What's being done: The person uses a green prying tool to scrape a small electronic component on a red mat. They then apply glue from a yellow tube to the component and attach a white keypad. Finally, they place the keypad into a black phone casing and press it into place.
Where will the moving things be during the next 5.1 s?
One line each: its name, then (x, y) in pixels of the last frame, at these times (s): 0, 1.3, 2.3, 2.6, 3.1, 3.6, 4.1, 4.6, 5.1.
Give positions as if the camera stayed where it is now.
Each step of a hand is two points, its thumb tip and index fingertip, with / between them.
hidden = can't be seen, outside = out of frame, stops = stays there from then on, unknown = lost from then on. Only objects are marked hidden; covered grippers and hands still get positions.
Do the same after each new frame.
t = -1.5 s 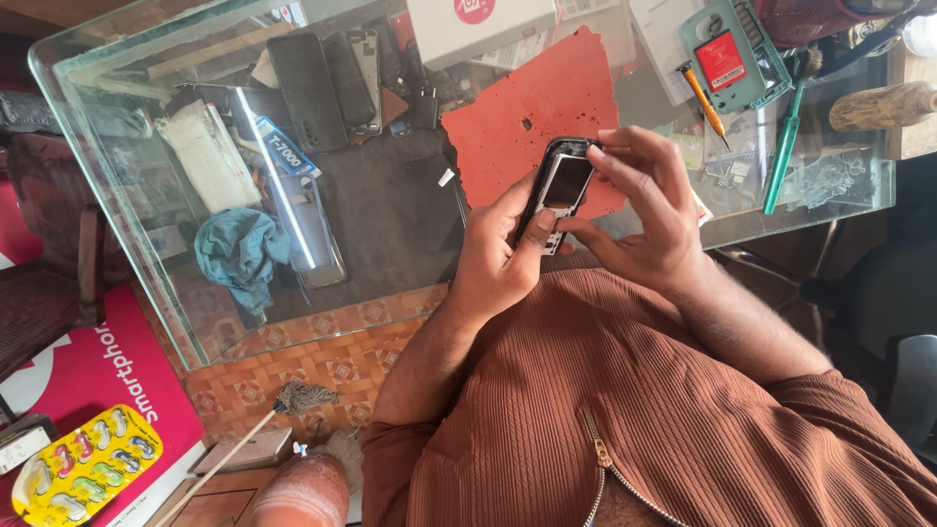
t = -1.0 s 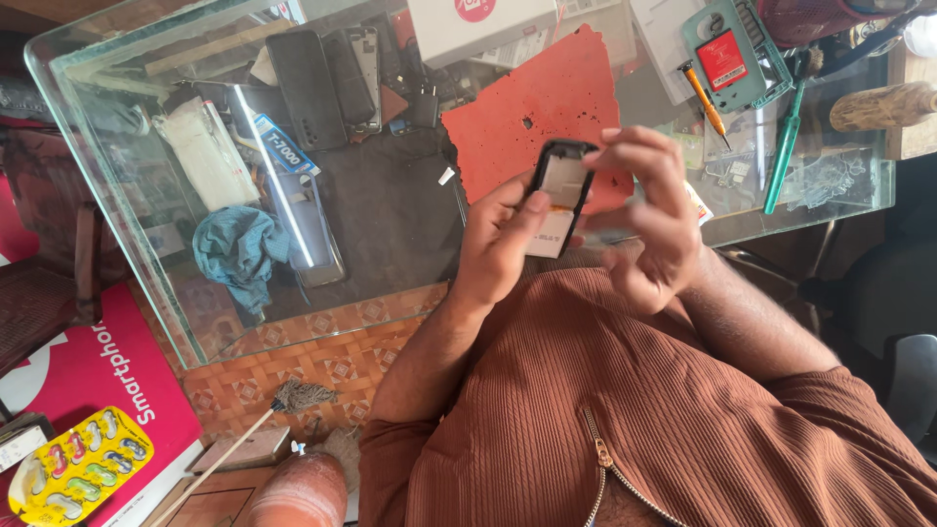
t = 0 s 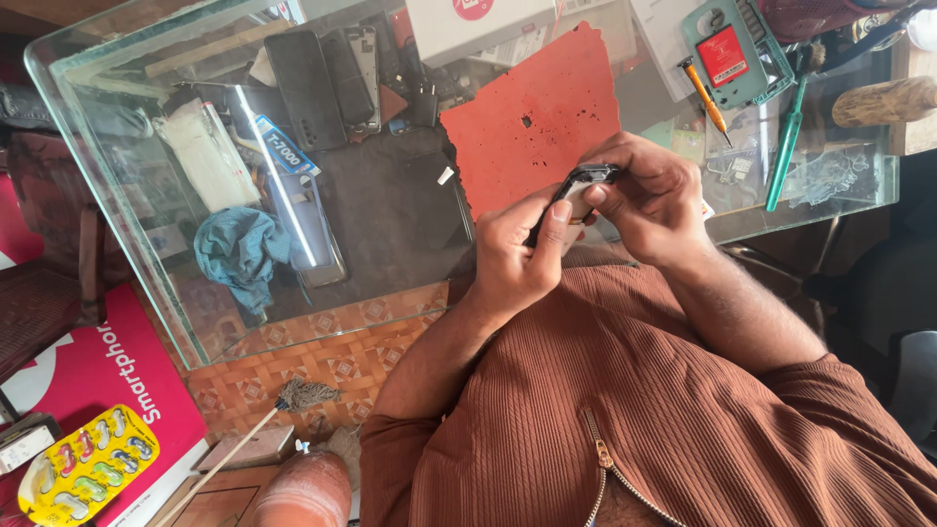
black phone body with exposed keypad board: (577, 195) (562, 212) (561, 215) (565, 214) (563, 205) (562, 201) (557, 199) (521, 206) (582, 208)
left hand: (562, 201)/(579, 190) (541, 206)/(542, 187) (552, 205)/(549, 178) (556, 211)/(554, 181) (557, 207)/(550, 177) (562, 209)/(553, 175) (557, 204)/(551, 175) (517, 216)/(499, 188) (578, 220)/(559, 196)
right hand: (588, 188)/(585, 178) (577, 205)/(584, 192) (591, 191)/(581, 188) (591, 187)/(587, 180) (589, 188)/(606, 175) (588, 179)/(608, 175) (586, 176)/(599, 176) (557, 189)/(560, 171) (608, 191)/(623, 175)

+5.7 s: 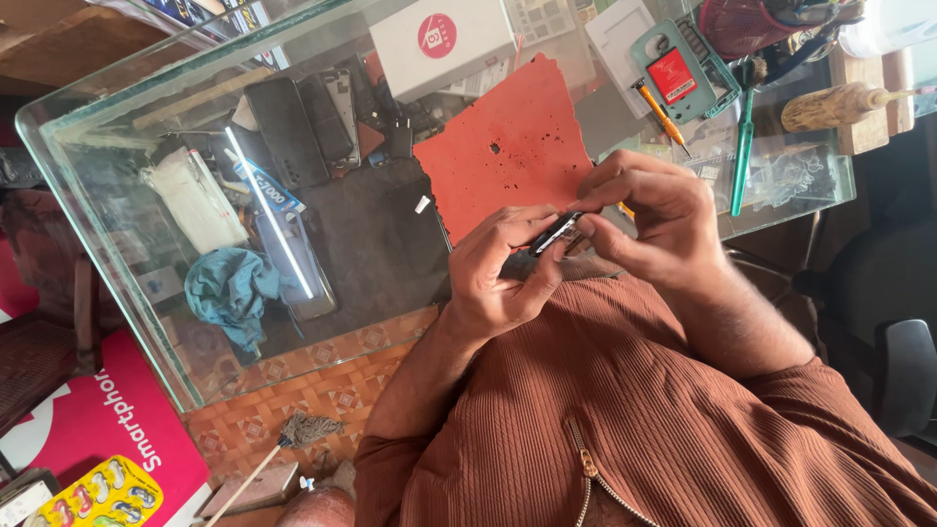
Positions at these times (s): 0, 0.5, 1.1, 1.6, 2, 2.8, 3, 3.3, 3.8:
black phone body with exposed keypad board: (556, 234) (554, 231) (548, 234) (546, 236) (531, 225) (518, 180) stops
left hand: (557, 245)/(544, 222) (540, 217)/(537, 196) (540, 223)/(538, 205) (536, 209)/(536, 195) (524, 203)/(524, 188) (508, 212)/(496, 160) (510, 214)/(500, 159) (509, 212)/(487, 155) (505, 207)/(481, 161)
right hand: (582, 223)/(581, 203) (571, 221)/(571, 203) (560, 217)/(560, 203) (563, 209)/(555, 192) (544, 207)/(546, 195) (600, 166)/(604, 145) (662, 128)/(673, 118) (707, 121)/(718, 104) (691, 103)/(669, 61)

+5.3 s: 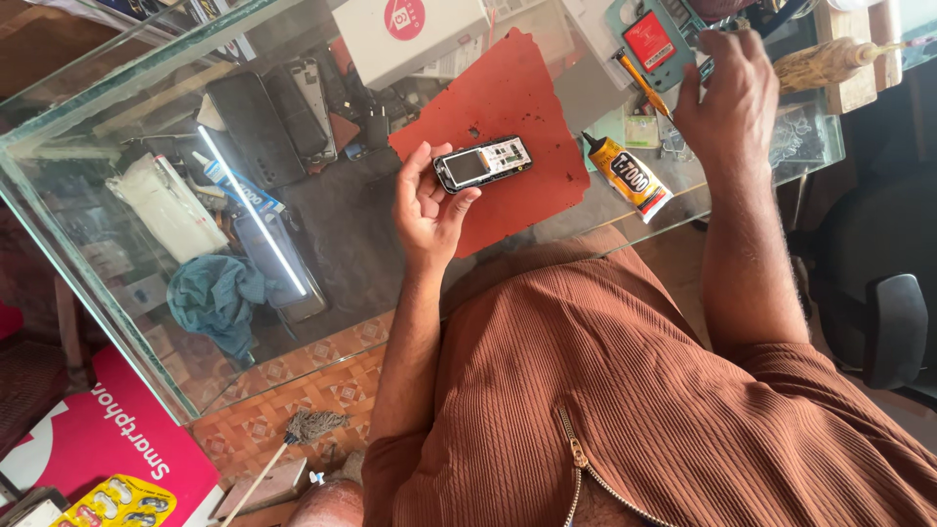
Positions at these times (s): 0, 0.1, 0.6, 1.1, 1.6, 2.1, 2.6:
black phone body with exposed keypad board: (483, 164) (482, 164) (475, 168) (461, 176) (445, 176) (452, 180) (439, 165)
teal phone front casing with keypad: (688, 28) (688, 28) (700, 43) (730, 44) (570, 161) (522, 179) (526, 165)
green long-handled tool: (721, 102) (721, 102) (721, 102) (721, 102) (721, 102) (721, 102) (754, 78)
left hand: (474, 190)/(427, 145) (469, 190)/(423, 143) (457, 188)/(417, 141) (433, 181)/(414, 139) (429, 149)/(401, 114) (497, 166)/(445, 135) (545, 201)/(522, 182)
right hand: (697, 68)/(709, 40) (711, 70)/(721, 39) (706, 84)/(722, 55) (770, 75)/(774, 69) (605, 136)/(603, 119) (655, 106)/(674, 93) (751, 128)/(759, 109)

